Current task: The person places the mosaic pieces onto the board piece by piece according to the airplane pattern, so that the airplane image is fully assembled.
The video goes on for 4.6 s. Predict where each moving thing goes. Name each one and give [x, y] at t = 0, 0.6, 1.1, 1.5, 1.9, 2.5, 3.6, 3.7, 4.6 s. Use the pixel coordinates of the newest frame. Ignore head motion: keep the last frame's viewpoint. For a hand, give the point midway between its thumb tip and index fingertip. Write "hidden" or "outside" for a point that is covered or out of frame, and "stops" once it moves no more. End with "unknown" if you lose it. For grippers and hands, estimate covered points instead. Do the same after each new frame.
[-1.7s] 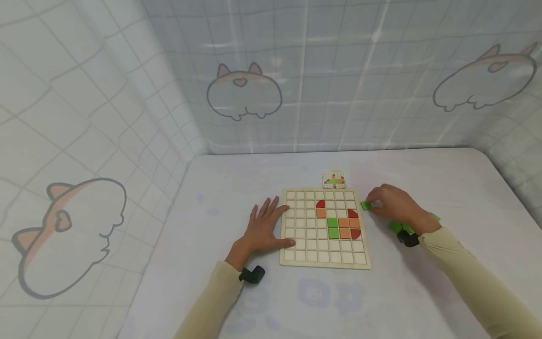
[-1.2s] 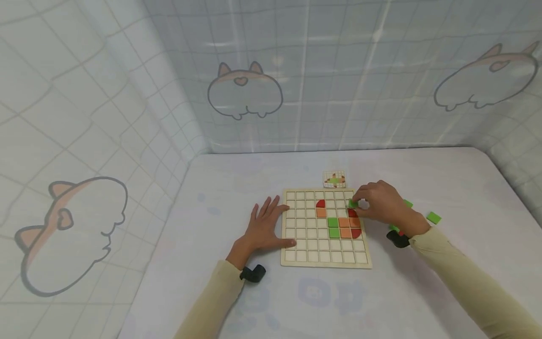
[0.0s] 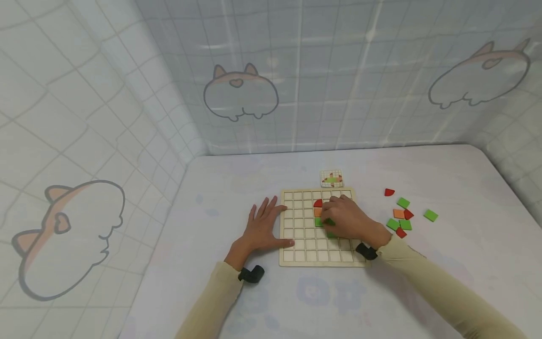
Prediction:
green square tile: [393, 224] [392, 224] [392, 224] [392, 223] [390, 225] [348, 224] [319, 232] stops
right hand: [317, 227] [348, 225] [382, 221] [391, 225] [387, 230] [344, 230] [317, 238] [319, 237] [380, 223]

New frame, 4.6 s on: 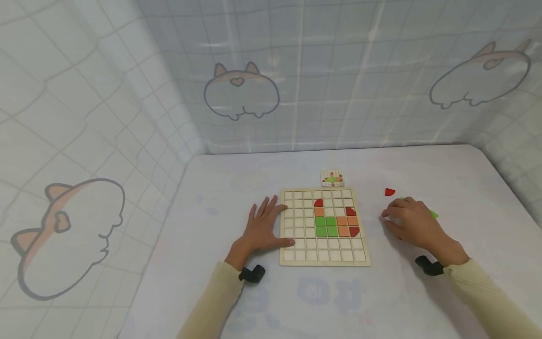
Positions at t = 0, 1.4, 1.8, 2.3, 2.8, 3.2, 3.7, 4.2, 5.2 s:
orange square tile: hidden [336, 234] [320, 243] stops
right hand: [381, 223] [326, 239] [318, 249] [316, 253] [317, 252] [333, 251] [358, 244] [398, 236] [380, 239]

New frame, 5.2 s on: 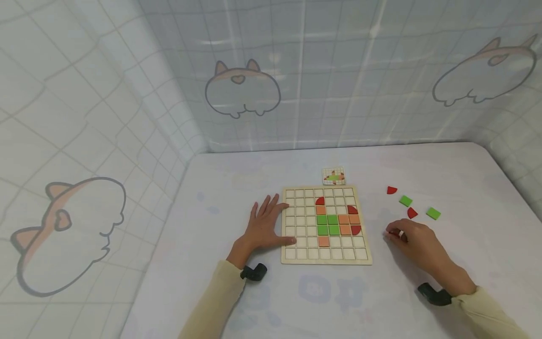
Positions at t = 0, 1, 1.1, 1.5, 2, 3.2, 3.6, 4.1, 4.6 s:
red quarter-circle tile: [393, 233] [325, 249] stops
right hand: [382, 238] [319, 254] [317, 255] [315, 258] [316, 259] [347, 249] [376, 241] [404, 233] [399, 232]

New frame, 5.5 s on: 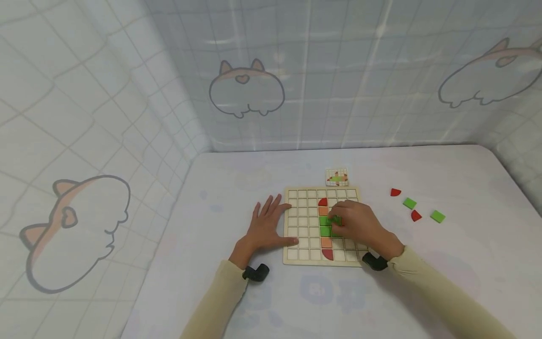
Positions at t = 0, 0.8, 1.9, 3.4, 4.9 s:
green square tile: [335, 219] [313, 222] stops
red quarter-circle tile: [395, 192] [395, 192] [395, 192] [394, 193] [335, 199]
right hand: [326, 224] [308, 227] [333, 227] [390, 198] [330, 200]

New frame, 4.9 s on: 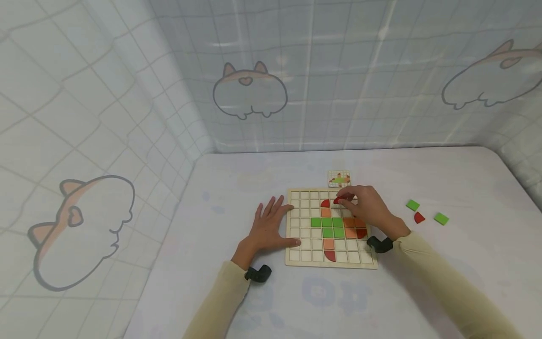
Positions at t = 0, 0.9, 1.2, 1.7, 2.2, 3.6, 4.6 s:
red quarter-circle tile: [338, 201] [305, 224] stops
green square tile: [412, 205] [412, 205] [412, 205] [412, 205] [412, 205] [410, 204] [341, 214]
right hand: [332, 202] [297, 222] [300, 224] [305, 223] [335, 221] [402, 209] [336, 218]

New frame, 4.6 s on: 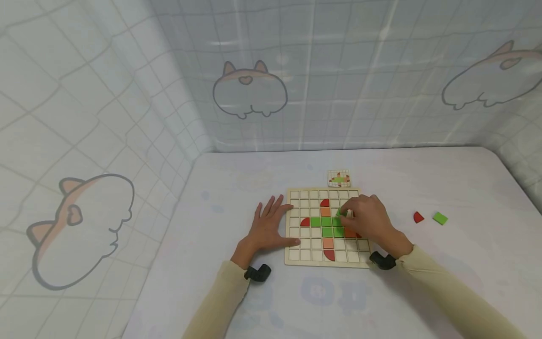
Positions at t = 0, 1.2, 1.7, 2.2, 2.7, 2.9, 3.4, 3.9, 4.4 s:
green square tile: [340, 214] [316, 232] stops
green square tile: [440, 218] [440, 218] [440, 218] [440, 218] [440, 218] [438, 218] [407, 213] [350, 216] [320, 229]
right hand: [335, 218] [322, 237] [365, 229] [403, 227] [433, 223] [434, 225] [403, 220] [346, 221] [311, 234]

